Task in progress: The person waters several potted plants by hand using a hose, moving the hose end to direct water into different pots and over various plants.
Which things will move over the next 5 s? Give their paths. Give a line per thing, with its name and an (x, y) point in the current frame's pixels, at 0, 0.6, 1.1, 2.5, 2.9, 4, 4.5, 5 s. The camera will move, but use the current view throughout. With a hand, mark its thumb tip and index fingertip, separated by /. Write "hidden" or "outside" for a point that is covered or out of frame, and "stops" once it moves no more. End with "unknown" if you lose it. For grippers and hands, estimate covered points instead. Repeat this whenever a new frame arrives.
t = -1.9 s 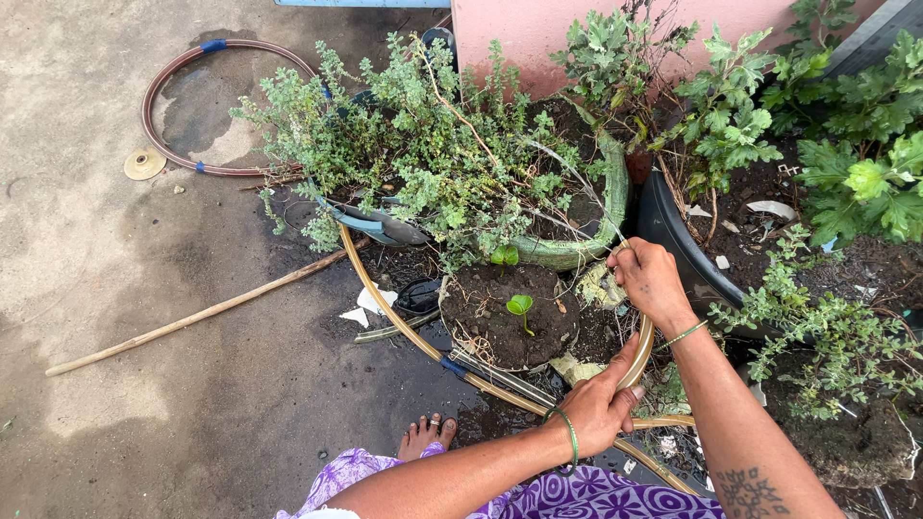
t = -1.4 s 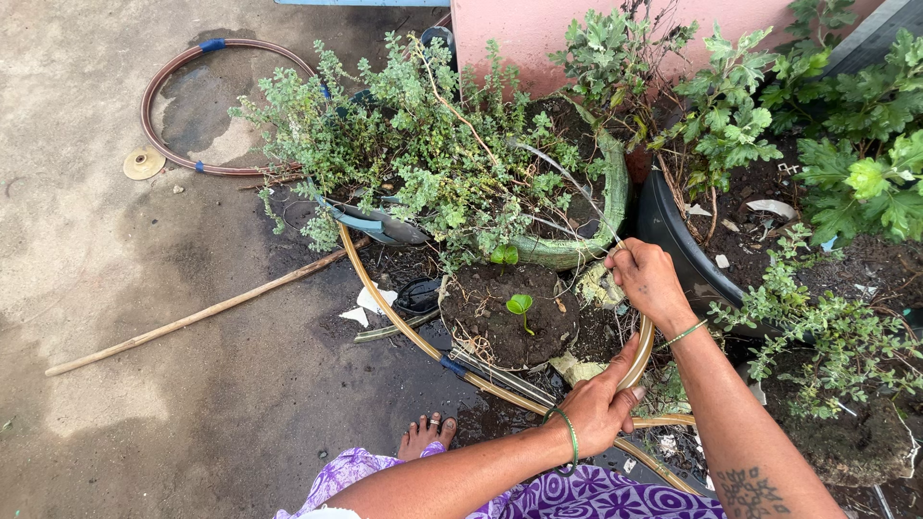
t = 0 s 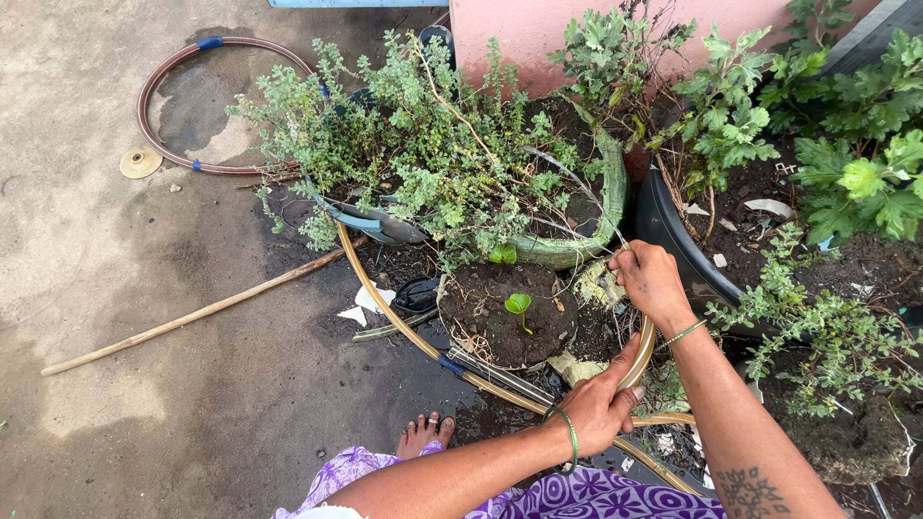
right hand: (622, 250)/(615, 268) (623, 250)/(614, 268) (620, 249)/(611, 266) (625, 234)/(610, 252) (636, 236)/(619, 249) (606, 243)/(597, 256) (618, 235)/(607, 254) (613, 238)/(603, 257)

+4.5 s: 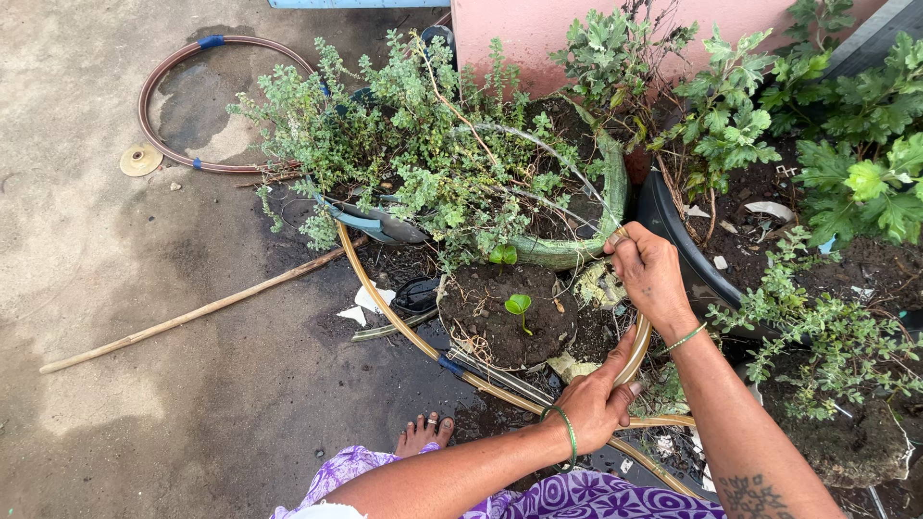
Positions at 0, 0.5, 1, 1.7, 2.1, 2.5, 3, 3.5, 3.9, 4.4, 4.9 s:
yellow garden hose: (640, 346) (639, 346) (632, 344) (598, 309) (552, 285) (547, 278) (554, 281) (564, 284) stops
left hand: (637, 388)/(628, 325) (637, 388)/(628, 325) (631, 387)/(620, 326) (603, 344)/(584, 283) (555, 318)/(535, 263) (553, 312)/(530, 261) (562, 314)/(538, 261) (574, 314)/(546, 262) stops
right hand: (620, 236)/(609, 255) (616, 240)/(606, 259) (609, 238)/(597, 253) (567, 191)/(559, 208) (527, 172)/(520, 187) (523, 168)/(517, 183) (525, 168)/(518, 185) (524, 171)/(519, 187) (528, 169)/(525, 181) (531, 161)/(526, 176) (530, 159)/(525, 172)

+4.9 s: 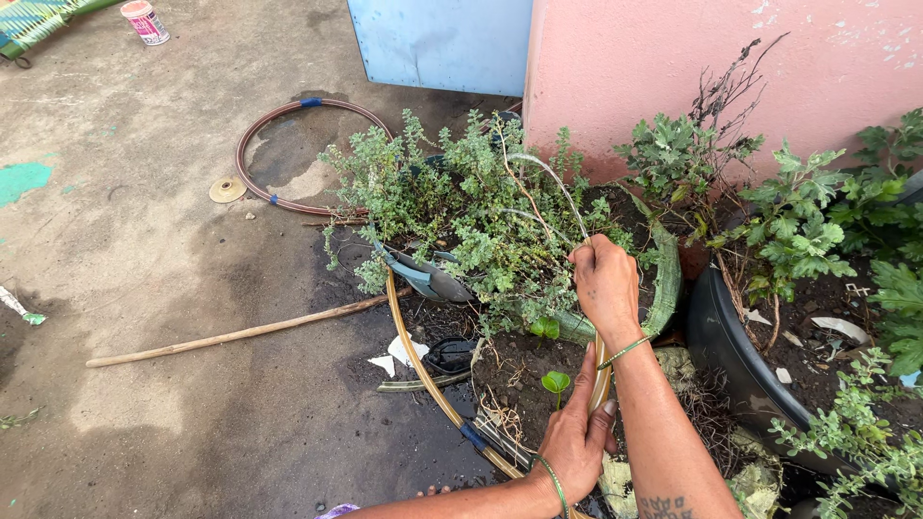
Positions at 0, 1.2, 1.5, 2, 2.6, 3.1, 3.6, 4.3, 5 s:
right hand: (584, 246)/(577, 257) (577, 258)/(571, 272) (557, 260)/(550, 275) (546, 255)/(539, 273) (542, 260)/(535, 275) (538, 260)/(533, 275) (553, 252)/(545, 265) (538, 264)/(533, 277) (544, 262)/(538, 275)

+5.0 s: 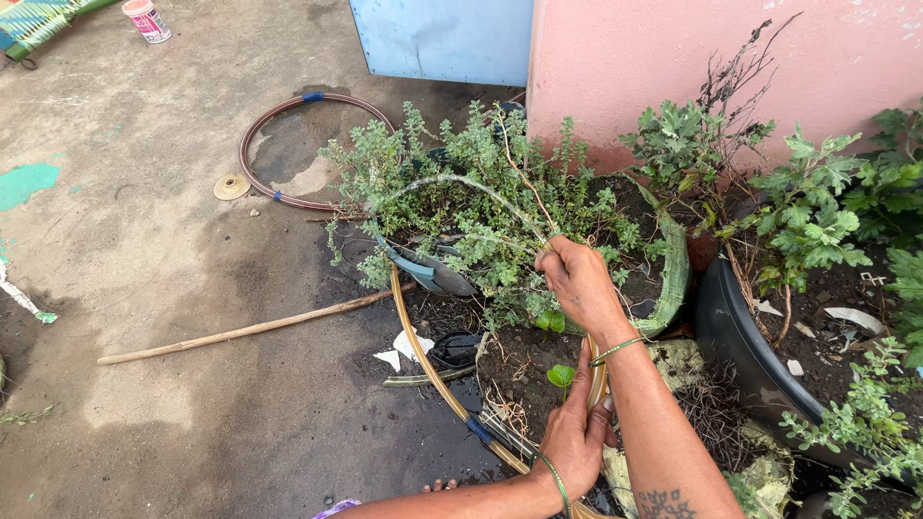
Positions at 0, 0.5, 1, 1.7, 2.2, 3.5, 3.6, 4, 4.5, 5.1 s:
right hand: (549, 256)/(542, 269) (553, 253)/(547, 265) (550, 252)/(543, 265) (536, 266)/(535, 277) (561, 259)/(560, 270) (573, 248)/(570, 260) (573, 250)/(574, 261) (568, 255)/(574, 267) (550, 259)/(546, 271) (546, 260)/(541, 273)

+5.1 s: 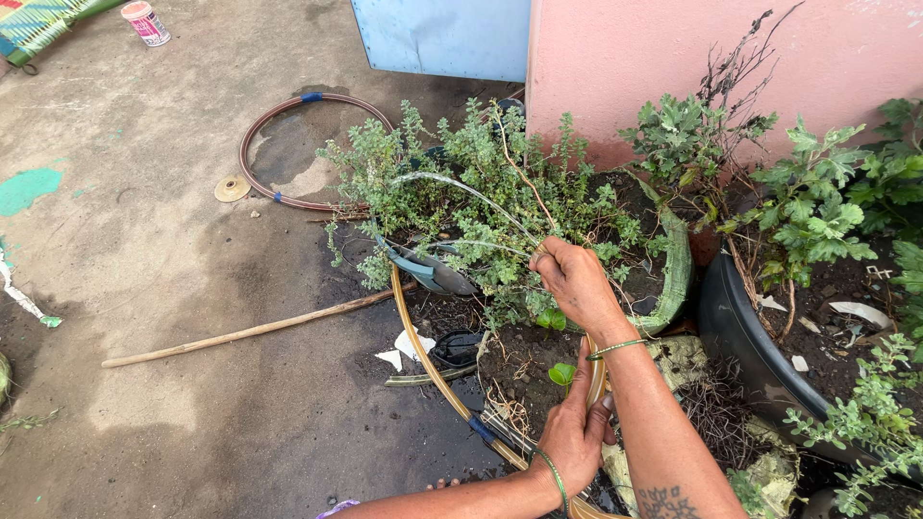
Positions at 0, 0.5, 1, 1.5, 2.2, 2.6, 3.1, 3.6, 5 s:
right hand: (543, 257)/(538, 269) (541, 257)/(541, 268) (541, 255)/(538, 264) (544, 254)/(541, 264) (560, 251)/(564, 261) (572, 250)/(575, 259) (577, 252)/(578, 262) (542, 260)/(543, 270) (566, 248)/(571, 258)

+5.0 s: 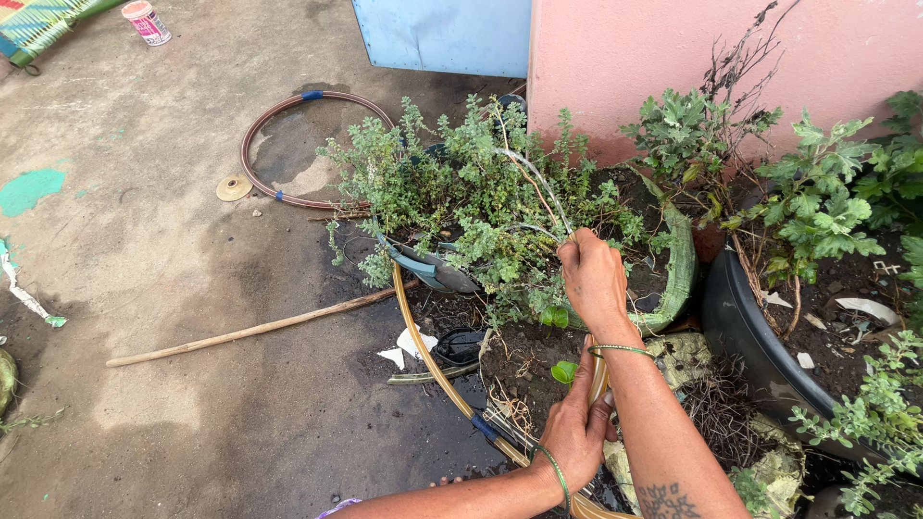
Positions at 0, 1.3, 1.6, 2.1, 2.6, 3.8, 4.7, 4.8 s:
yellow garden hose: (598, 378) (597, 374) (597, 374) (600, 378) (601, 379) (603, 381) (622, 383) (624, 385)
left hand: (600, 404)/(581, 340) (604, 396)/(576, 336) (604, 398)/(577, 339) (602, 408)/(577, 340) (605, 408)/(576, 342) (606, 407)/(586, 346) (630, 411)/(604, 348) (631, 411)/(604, 352)
right hand: (567, 244)/(572, 254) (572, 239)/(574, 249) (571, 241)/(575, 250) (547, 259)/(548, 261) (537, 267)/(543, 271) (561, 261)/(561, 263) (583, 256)/(586, 258) (583, 256)/(587, 260)

